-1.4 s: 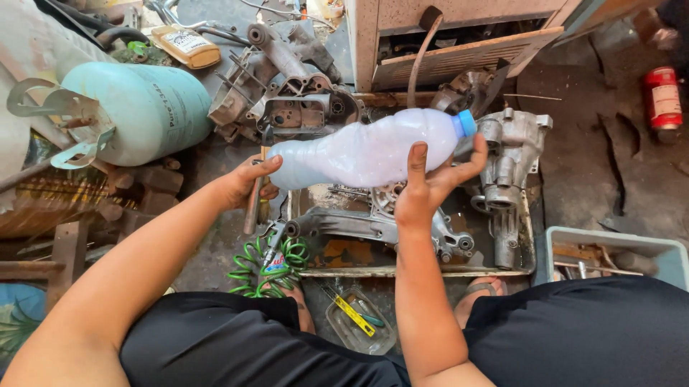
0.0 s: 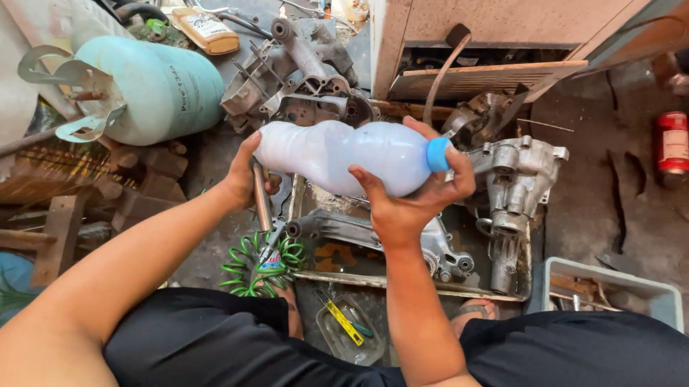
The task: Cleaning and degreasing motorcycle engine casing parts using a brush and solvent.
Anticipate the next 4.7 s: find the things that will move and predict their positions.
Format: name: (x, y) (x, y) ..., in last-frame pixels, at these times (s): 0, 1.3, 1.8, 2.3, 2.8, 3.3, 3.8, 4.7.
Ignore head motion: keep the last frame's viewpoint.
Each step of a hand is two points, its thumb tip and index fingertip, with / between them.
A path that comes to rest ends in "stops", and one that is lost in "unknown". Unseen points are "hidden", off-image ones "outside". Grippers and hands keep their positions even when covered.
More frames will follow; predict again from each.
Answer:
plastic bottle with blue cap: (350, 156) (363, 133) (339, 208) (348, 142) (348, 200) (362, 148) (358, 202) (347, 190)
left hand: (258, 135)/(280, 155) (229, 196)/(215, 188) (238, 193)/(222, 185) (234, 194)/(218, 186) (239, 190)/(224, 182) stops
right hand: (352, 166)/(443, 157) (419, 157)/(401, 157) (320, 220)/(377, 173) (406, 163)/(388, 167) (329, 204)/(361, 158) (414, 167)/(395, 165) (336, 206)/(358, 157) (403, 156)/(436, 139)

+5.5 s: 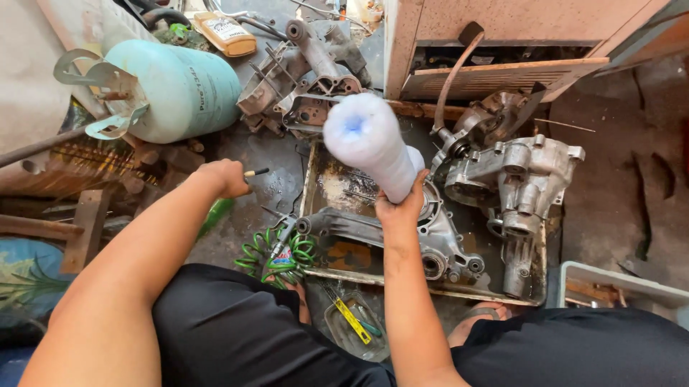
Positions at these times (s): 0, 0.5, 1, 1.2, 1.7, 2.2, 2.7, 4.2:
plastic bottle with blue cap: (372, 145) (366, 192) (414, 153) (360, 192) (365, 189) (364, 193) (363, 188) (391, 160)
left hand: (249, 188)/(237, 182) (254, 186)/(245, 183) (255, 193)/(241, 187) (254, 193)/(238, 186) (257, 194)/(237, 187) (256, 194)/(234, 189) (256, 195)/(233, 197) (255, 193)/(237, 195)
right hand: (427, 170)/(407, 171) (346, 187)/(375, 145) (421, 185)/(416, 180) (456, 158)/(459, 148) (421, 149)/(456, 133) (454, 155)/(451, 154) (396, 160)/(441, 133) (453, 162)/(431, 154)

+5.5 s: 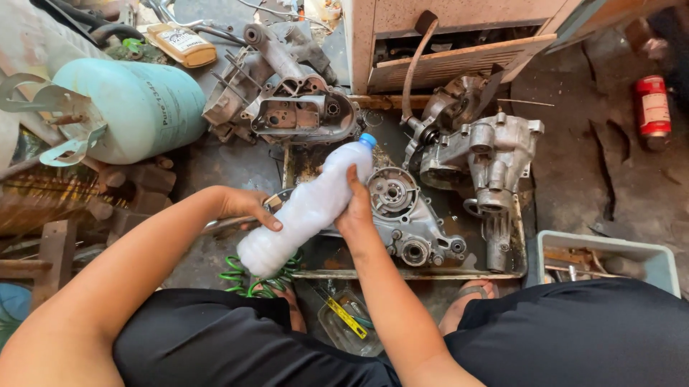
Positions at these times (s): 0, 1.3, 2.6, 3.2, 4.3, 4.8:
plastic bottle with blue cap: (308, 206) (308, 224) (311, 218) (316, 216) (326, 208) (327, 208)
small wooden-handled brush: (272, 201) (273, 202) (268, 190) (269, 187) (328, 207) (339, 200)
shiny metal tube: (226, 225) (235, 210) (225, 210) (224, 211) hidden (294, 237)
left hand: (288, 231)/(279, 230) (278, 230)/(267, 217) (286, 213)/(272, 213) (289, 208)/(277, 207) (318, 226)/(326, 196) (318, 218)/(318, 205)
right hand: (350, 160)/(337, 163) (351, 206)/(351, 222) (333, 193)/(359, 215) (336, 191)/(349, 210) (350, 189)/(333, 219) (347, 198)/(354, 205)

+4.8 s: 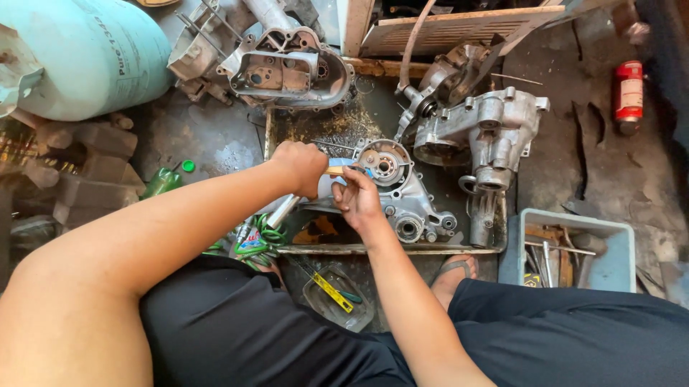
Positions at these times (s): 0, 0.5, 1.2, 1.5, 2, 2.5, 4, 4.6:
plastic bottle with blue cap: (321, 178) (310, 173) (289, 148) (292, 149) (291, 155) (276, 135) (312, 184) (310, 186)
small wooden-handled brush: (335, 170) (367, 188) (324, 226) hidden hidden hidden (395, 155) (383, 172)
shiny metal tube: (284, 210) (267, 205) (325, 178) (327, 203) (319, 179) (313, 180) hidden hidden
left hand: (312, 189)/(310, 175) (294, 185)/(288, 170) (306, 138)/(296, 132) (279, 166)/(299, 137) (279, 158)/(294, 136) (271, 152)/(276, 118) (319, 201)/(294, 174) (318, 202)/(293, 176)
right hand: (344, 169)/(352, 176) (391, 159)/(385, 172) (317, 177)/(321, 188) (320, 206)/(324, 209) (321, 191)/(321, 177) (318, 190)/(319, 180) (398, 151)/(397, 153) (384, 175)/(384, 175)

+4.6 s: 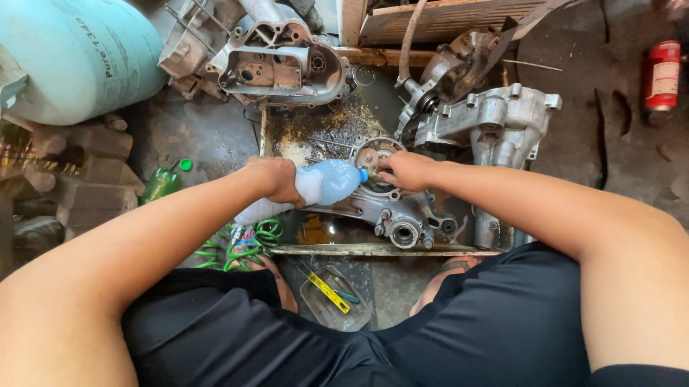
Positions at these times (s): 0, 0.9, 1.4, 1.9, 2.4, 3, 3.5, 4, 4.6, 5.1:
plastic bottle with blue cap: (300, 189) (299, 188) (300, 190) (297, 189) (298, 189) (297, 187) (290, 195) (289, 197) stops
left hand: (308, 206)/(284, 179) (307, 204)/(283, 179) (308, 207)/(284, 180) (307, 206)/(283, 180) (306, 204)/(284, 179) (305, 205)/(282, 181) (298, 213)/(277, 188) (299, 217)/(273, 189) (301, 221)/(285, 191) (303, 217)/(277, 192)

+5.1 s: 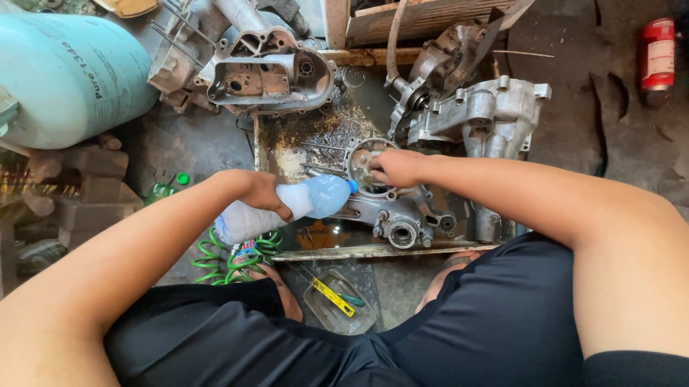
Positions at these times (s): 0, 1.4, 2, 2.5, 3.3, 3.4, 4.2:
plastic bottle with blue cap: (284, 207) (283, 208) (276, 208) (281, 191) (279, 193) (282, 191) (283, 199)
left hand: (297, 223)/(272, 199) (295, 222)/(269, 202) (287, 222)/(268, 201) (296, 206)/(271, 190) (294, 208)/(268, 189) (297, 207)/(271, 187) (296, 213)/(271, 192)
right hand: (371, 175)/(373, 177) (363, 183)/(373, 185) (372, 178)/(381, 177) (372, 150)/(376, 153) (371, 158)/(378, 155) (369, 157)/(373, 154) (370, 173)/(378, 174)

